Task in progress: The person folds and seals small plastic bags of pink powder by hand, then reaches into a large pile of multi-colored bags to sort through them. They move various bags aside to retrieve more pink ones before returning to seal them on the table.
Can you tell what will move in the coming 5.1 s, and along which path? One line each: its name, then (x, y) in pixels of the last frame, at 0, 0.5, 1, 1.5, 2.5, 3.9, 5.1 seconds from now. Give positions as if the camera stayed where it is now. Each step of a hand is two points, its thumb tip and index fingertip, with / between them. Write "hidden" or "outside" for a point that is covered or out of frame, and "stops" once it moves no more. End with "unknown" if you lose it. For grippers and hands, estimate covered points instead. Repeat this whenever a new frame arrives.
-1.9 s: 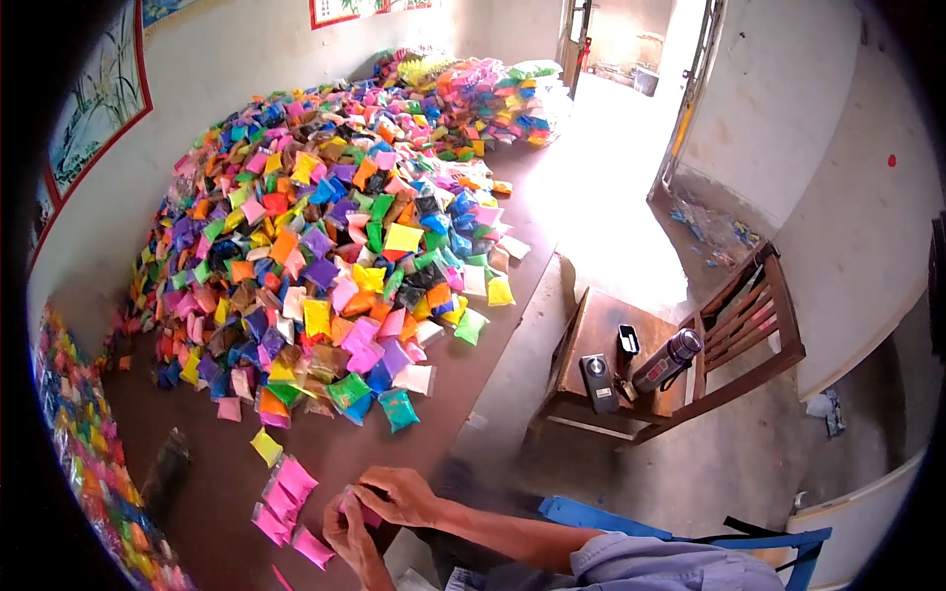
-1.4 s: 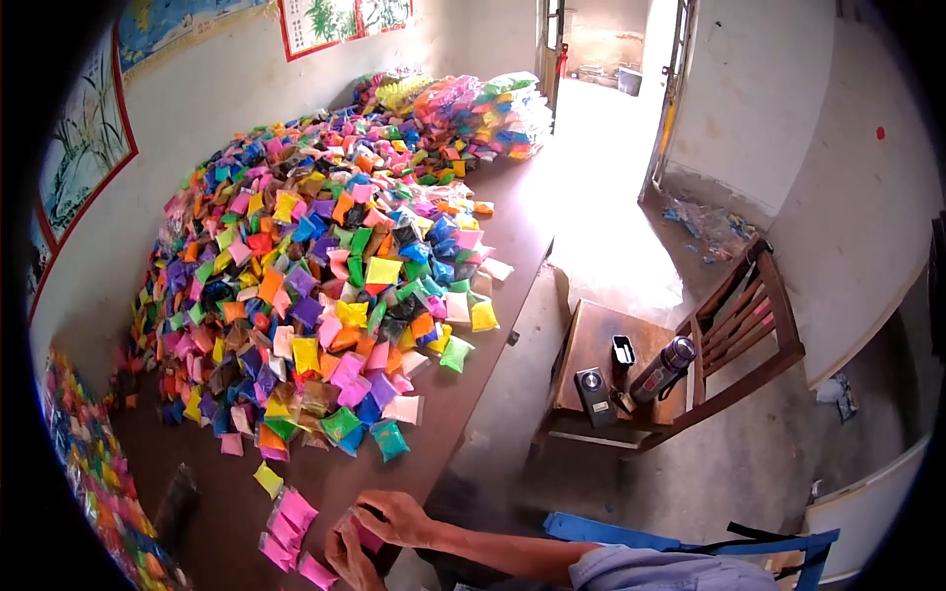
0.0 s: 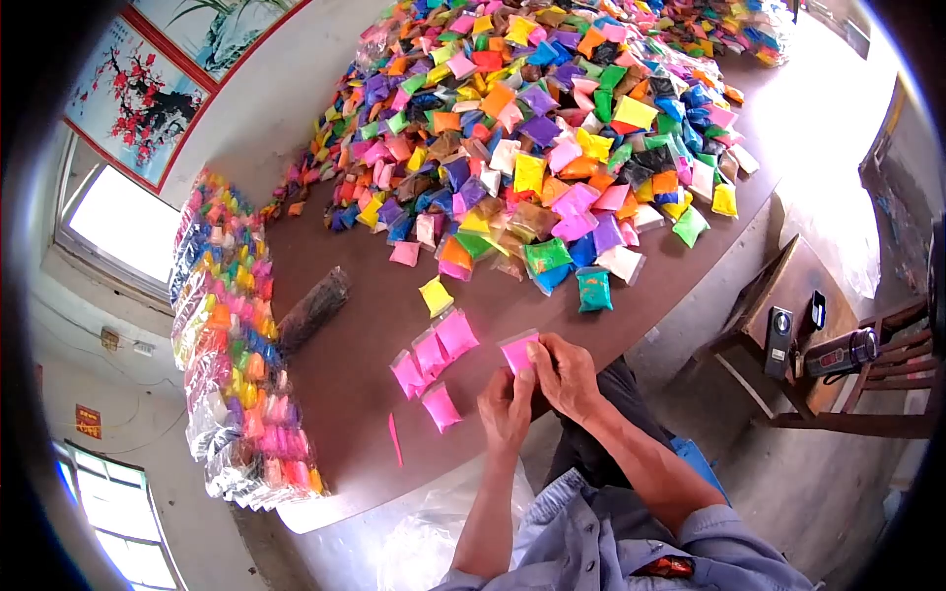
small bag of pink powder: (519, 353) (520, 350) (519, 360) (525, 380) (528, 385) (517, 365) (511, 347)
left hand: (522, 370)/(522, 378) (522, 368)/(521, 383) (516, 369)/(516, 384) (512, 368)/(517, 377) (510, 368)/(518, 373) (521, 372)/(514, 391) (513, 370)/(510, 360)

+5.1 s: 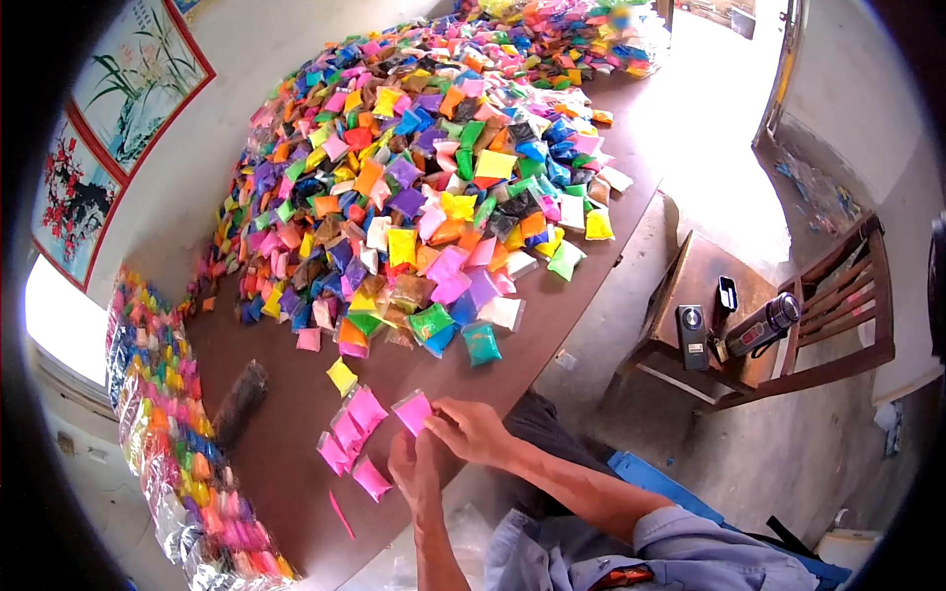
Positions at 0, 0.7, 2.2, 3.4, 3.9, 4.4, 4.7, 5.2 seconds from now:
small bag of pink powder: (414, 412) (414, 417) (433, 447) (430, 416) (427, 436) (434, 445) (428, 436) (422, 430)

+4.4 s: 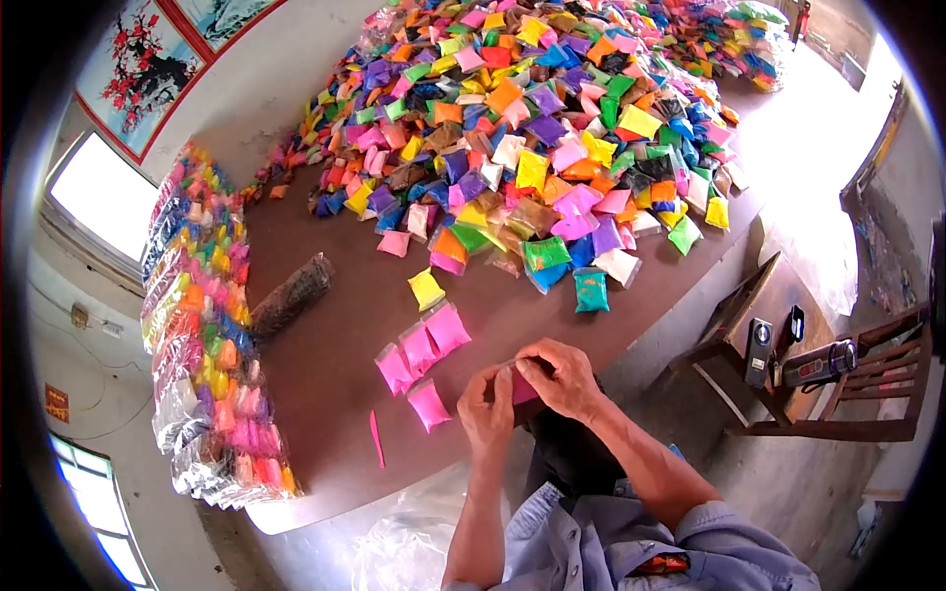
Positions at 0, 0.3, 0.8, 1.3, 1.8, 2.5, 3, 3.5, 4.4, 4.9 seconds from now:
small bag of pink powder: (520, 384) (517, 373) (512, 364) (509, 355) (510, 349) (514, 350) (511, 353) (513, 363) (517, 377) (517, 378)
right hand: (523, 364)/(523, 358) (524, 356)/(527, 349) (522, 365)/(525, 348) (520, 363)/(526, 341) (520, 364)/(526, 336) (523, 365)/(530, 333) (523, 366)/(525, 341) (523, 366)/(525, 349) (523, 370)/(524, 355) (522, 369)/(523, 357)

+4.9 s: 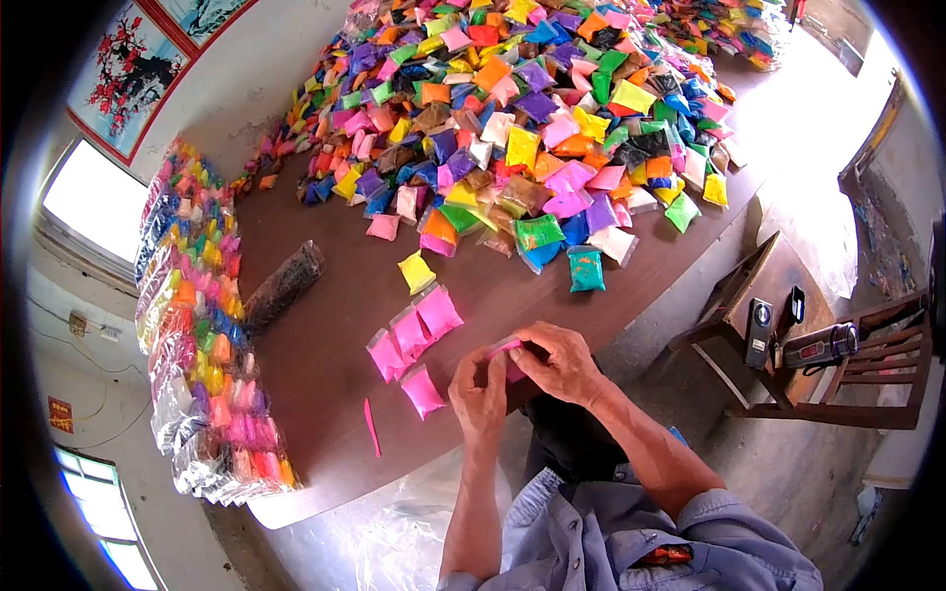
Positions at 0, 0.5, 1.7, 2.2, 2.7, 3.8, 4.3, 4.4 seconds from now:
small bag of pink powder: (511, 362) (514, 364) (503, 349) (503, 338) (504, 333) stops
right hand: (516, 352)/(516, 340) (518, 352)/(516, 342) (521, 348)/(521, 339) (522, 348)/(523, 329) (520, 346)/(521, 327) (529, 336)/(531, 330) stops

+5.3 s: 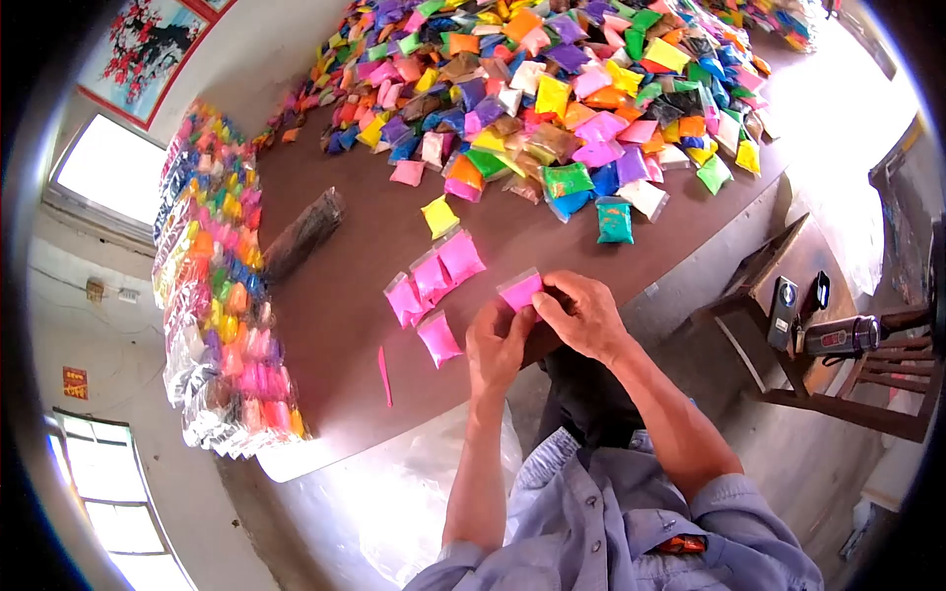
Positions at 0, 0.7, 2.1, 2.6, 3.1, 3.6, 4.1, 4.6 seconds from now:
small bag of pink powder: (520, 291) (525, 302) (529, 297) (578, 334) (582, 331) (583, 333) (591, 331) (593, 330)
thin pink plastic tool: (384, 375) (384, 375) (377, 375) (524, 357) (567, 323) (563, 298) (564, 312) (564, 326)
left hand: (527, 308)/(517, 305) (477, 347)/(472, 346) (376, 388)/(374, 387) (523, 359)/(524, 351) (571, 330)/(566, 326) (558, 309)/(553, 310) (562, 332)/(557, 334) (558, 334)/(554, 338)
right hand: (540, 298)/(542, 289) (538, 301)/(541, 290) (542, 296)/(551, 276) (590, 324)/(597, 319) (593, 324)/(604, 320) (595, 328)/(605, 322) (607, 326)/(610, 312) (603, 326)/(611, 314)

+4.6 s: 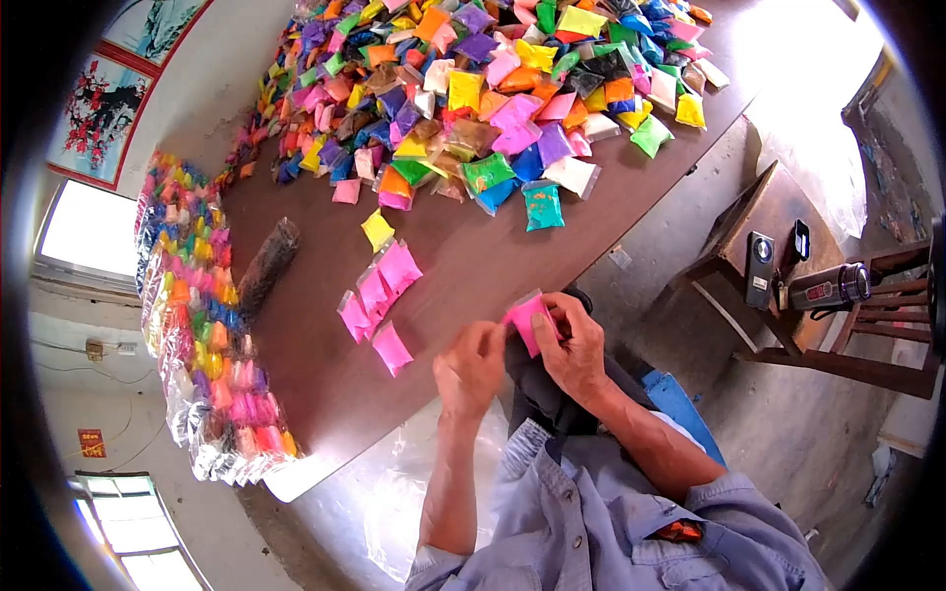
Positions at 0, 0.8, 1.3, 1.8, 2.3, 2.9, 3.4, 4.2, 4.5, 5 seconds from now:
small bag of pink powder: (529, 322) (532, 319) (528, 314) (524, 309) (523, 303) (523, 299) (528, 294) (534, 305) (533, 305) (542, 303)
thin pink plastic tool: (504, 321) (497, 314) (493, 310) (490, 308) (496, 312) (482, 302) (538, 301) hidden hidden (441, 298)
left hand: (496, 330)/(493, 335) (512, 320)/(507, 320) (488, 322)/(483, 325) (487, 322)/(483, 324) (495, 323)/(490, 323) (479, 316)/(474, 319) (530, 313)/(522, 311) (515, 320)/(509, 323) (509, 314)/(503, 323) (445, 306)/(441, 310)
right hand: (539, 317)/(546, 303) (540, 314)/(553, 306) (547, 319)/(550, 302) (534, 324)/(542, 298) (533, 325)/(542, 297) (542, 316)/(540, 296) (540, 317)/(531, 308) (550, 308)/(538, 322) (552, 309)/(539, 323) (560, 311)/(546, 322)

